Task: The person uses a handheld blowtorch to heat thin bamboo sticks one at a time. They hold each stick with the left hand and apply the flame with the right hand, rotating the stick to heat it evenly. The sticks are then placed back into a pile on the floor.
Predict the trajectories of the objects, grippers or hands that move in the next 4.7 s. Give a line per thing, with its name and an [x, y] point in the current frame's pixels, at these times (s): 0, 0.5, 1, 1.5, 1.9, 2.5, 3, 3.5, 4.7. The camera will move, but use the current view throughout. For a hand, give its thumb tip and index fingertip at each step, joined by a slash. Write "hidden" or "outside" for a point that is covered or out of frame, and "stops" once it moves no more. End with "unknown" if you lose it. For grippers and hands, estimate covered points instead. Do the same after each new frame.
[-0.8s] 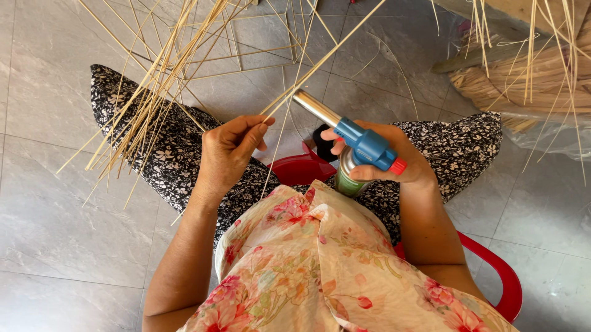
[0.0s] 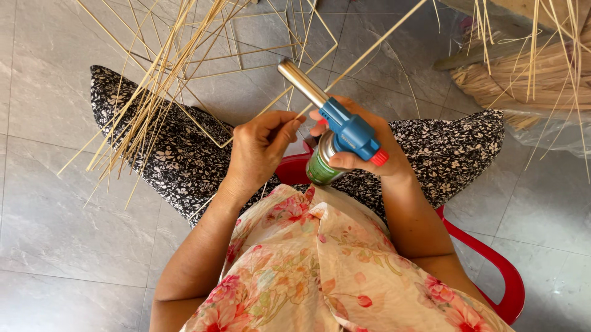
blue blowtorch with green gas canister: [340, 140] [381, 112] [361, 146] [370, 127] [383, 101] [356, 156] [379, 122] [367, 102] [378, 120]
thin bamboo stick: [316, 100] [295, 96] [285, 94] [299, 98] [311, 107] [274, 100] [286, 102] [302, 109] [243, 100]
left hand: [295, 123]/[297, 117] [256, 138]/[259, 130] [260, 122]/[264, 116] [275, 125]/[281, 117] [277, 134]/[280, 130] [261, 115]/[264, 109] [269, 124]/[275, 117] [267, 136]/[273, 128] [222, 131]/[227, 125]
right hand: [332, 161]/[323, 109] [373, 128]/[368, 77] [356, 166]/[341, 122] [366, 144]/[356, 96] [379, 115]/[375, 63] [352, 177]/[333, 131] [376, 138]/[364, 89] [361, 116]/[354, 65] [376, 134]/[364, 93]

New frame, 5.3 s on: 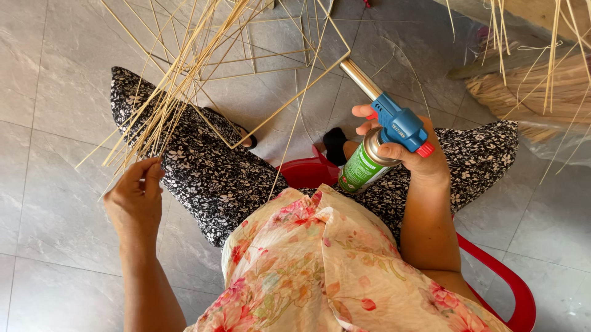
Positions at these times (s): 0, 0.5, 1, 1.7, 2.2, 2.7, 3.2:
blue blowtorch with green gas canister: [383, 138] [393, 138] [408, 140] [425, 110] [441, 81] [434, 78] [414, 98]
thin bamboo stick: [302, 100] [302, 100] [314, 66] [298, 70] [325, 74] [320, 76] [314, 80]
left hand: [156, 163]/[156, 162] [272, 108]/[268, 101] [301, 69]/[299, 66] [226, 164]/[233, 151] [228, 176]/[236, 164] stops
right hand: [381, 153]/[371, 116] [390, 152]/[384, 113] [402, 152]/[398, 113] [420, 118]/[419, 77] [435, 82]/[437, 44] [426, 78]/[426, 41] [406, 105]/[401, 69]

